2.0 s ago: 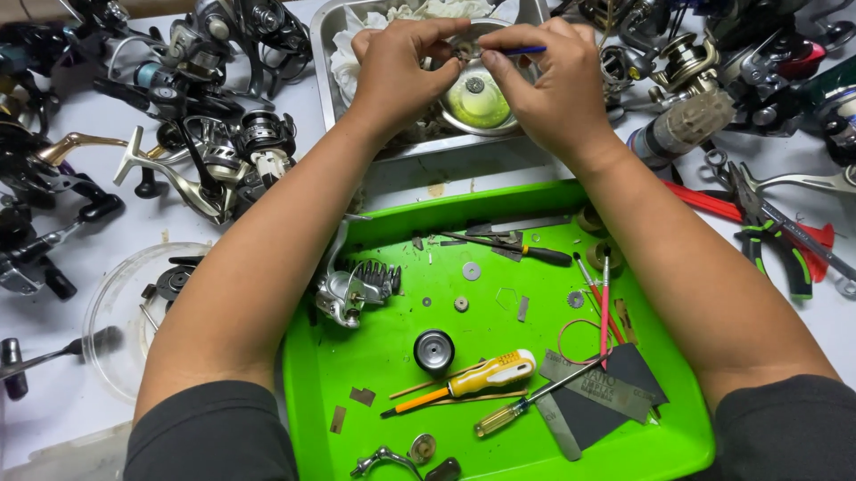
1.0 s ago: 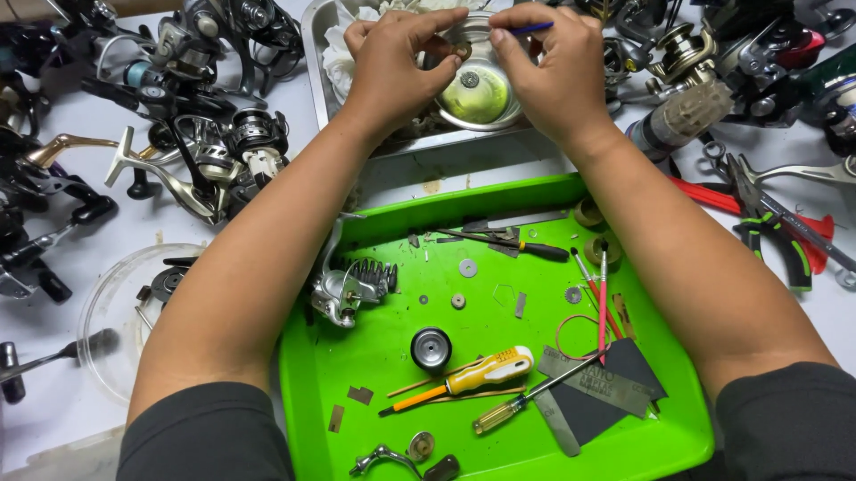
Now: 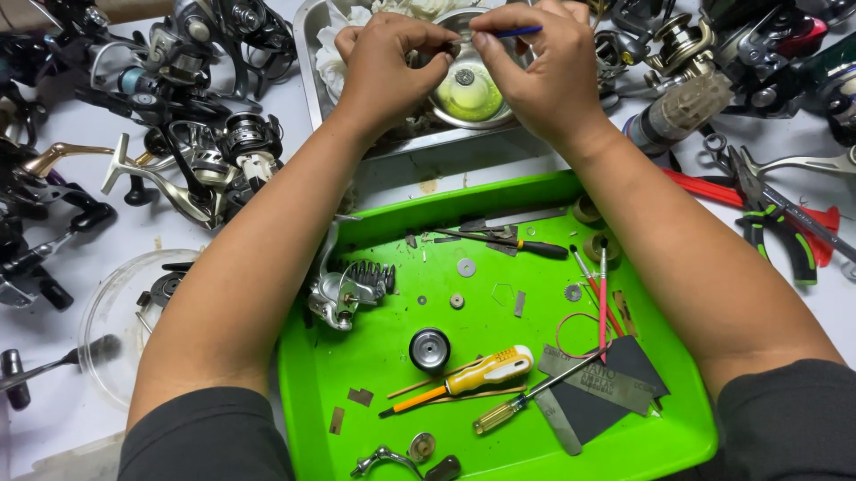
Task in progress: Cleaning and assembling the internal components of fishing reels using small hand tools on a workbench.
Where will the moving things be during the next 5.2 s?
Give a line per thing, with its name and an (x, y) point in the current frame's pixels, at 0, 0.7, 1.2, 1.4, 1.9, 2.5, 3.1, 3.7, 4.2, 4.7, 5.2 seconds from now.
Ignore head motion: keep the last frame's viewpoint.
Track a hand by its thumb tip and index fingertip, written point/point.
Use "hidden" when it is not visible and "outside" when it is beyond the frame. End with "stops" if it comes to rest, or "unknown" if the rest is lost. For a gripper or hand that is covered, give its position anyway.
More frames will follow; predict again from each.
small blue-handled brush: (508, 33) (504, 42) (500, 48) (496, 50) (508, 37) (514, 33) (503, 45) (473, 74) (474, 74) (480, 67) (490, 58)
dark metal ring washer: (452, 48) (447, 46) (446, 45) (445, 46) (437, 48) (468, 104) stops
left hand: (448, 55)/(460, 41) (446, 50)/(452, 43) (444, 44)/(456, 43) (444, 44)/(456, 45) (443, 43)/(457, 45) (459, 79)/(462, 67) (452, 64)/(454, 63) (448, 71)/(446, 77) (443, 53)/(443, 83) (443, 49)/(434, 95) (448, 51)/(432, 94)
right hand: (479, 30)/(477, 30) (472, 40)/(473, 35) (471, 44)/(470, 39) (470, 44)/(468, 38) (477, 41)/(474, 32) (499, 37)/(494, 22) (484, 55)/(477, 42) (457, 85)/(447, 71) (456, 88)/(451, 73) (457, 83)/(454, 72) (473, 66)/(471, 59)

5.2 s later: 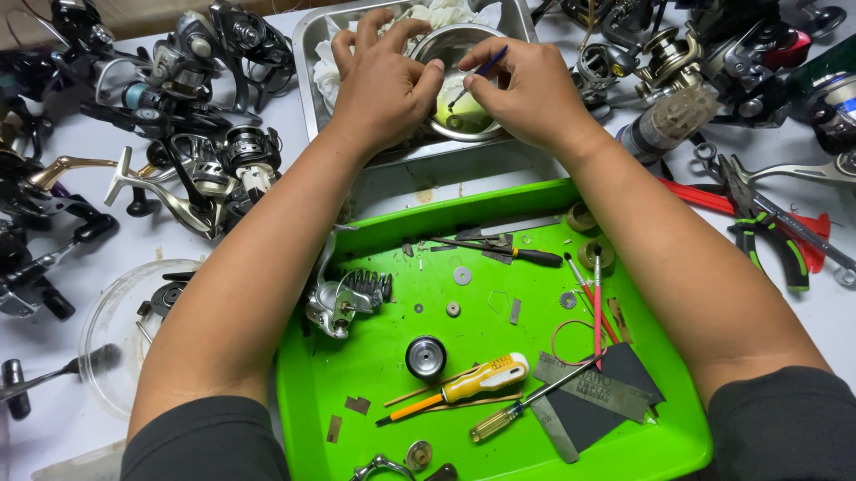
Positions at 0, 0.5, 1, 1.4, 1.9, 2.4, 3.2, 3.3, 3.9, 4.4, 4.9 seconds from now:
small blue-handled brush: (481, 71) (484, 68) (498, 58) (504, 57) (506, 59) (509, 39) (501, 43) (493, 58) (517, 36) (500, 75) (497, 56)
small grey metal disc: (455, 92) (454, 81) (452, 69) (452, 59) (441, 44) (438, 48) (441, 50) (442, 54) (441, 54) (441, 61) (444, 64)
left hand: (441, 64)/(426, 106) (469, 116)/(432, 123) (465, 134)/(451, 129) (454, 58)/(449, 62) (439, 44)/(442, 39) (440, 58)/(446, 31) (449, 69)/(448, 37) (449, 68)/(447, 38) (444, 68)/(451, 29) (450, 71)/(446, 45) (455, 77)/(453, 49)
right hand: (466, 79)/(464, 72) (473, 77)/(466, 66) (485, 63)/(480, 61) (489, 66)/(486, 60) (489, 68)/(487, 60) (487, 44)/(484, 39) (468, 48)/(469, 38) (463, 57)/(464, 48) (500, 41)/(502, 25) (488, 87)/(486, 81) (473, 55)/(472, 46)

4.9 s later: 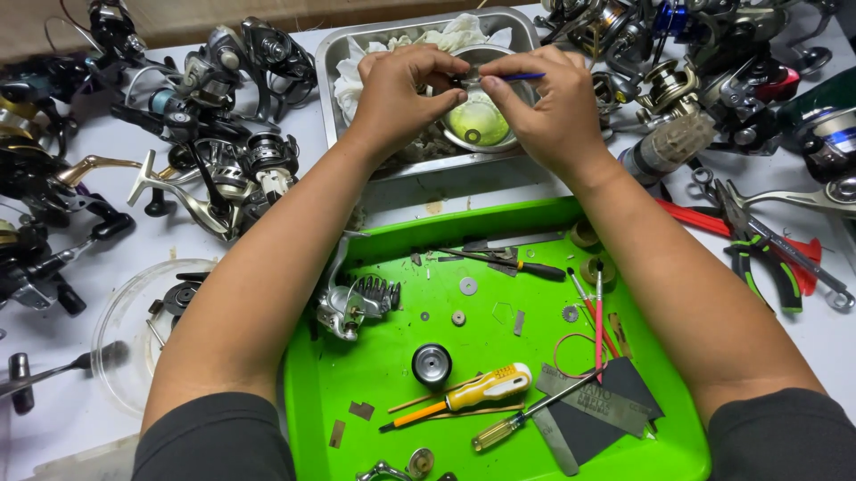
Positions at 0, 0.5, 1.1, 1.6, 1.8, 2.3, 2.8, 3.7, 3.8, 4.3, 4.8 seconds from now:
small blue-handled brush: (511, 77) (508, 80) (510, 76) (519, 64) (532, 60) (521, 80) (507, 78) (504, 80) (496, 88) (518, 66) (518, 87)
right hand: (489, 75)/(487, 68) (479, 84)/(481, 75) (481, 74)/(482, 67) (491, 65)/(491, 63) (515, 63)/(514, 56) (505, 82)/(502, 79) (479, 80)/(478, 68) (475, 86)/(473, 76) (475, 83)/(473, 76) (491, 67)/(489, 65) (502, 93)/(502, 98)

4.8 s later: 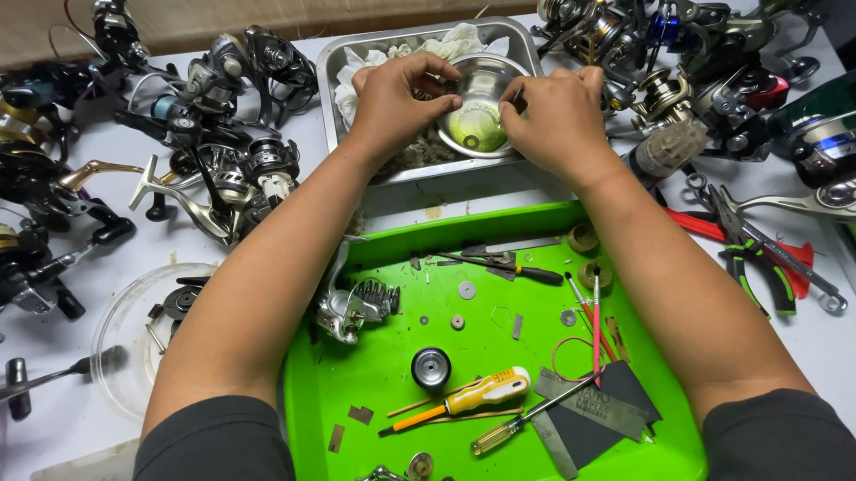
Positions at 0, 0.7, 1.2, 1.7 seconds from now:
small blue-handled brush: (516, 96) (502, 92) (503, 85) (507, 84)
right hand: (501, 102)/(501, 106) (477, 93)/(476, 89) (476, 90)/(475, 81) (478, 88)/(475, 79)

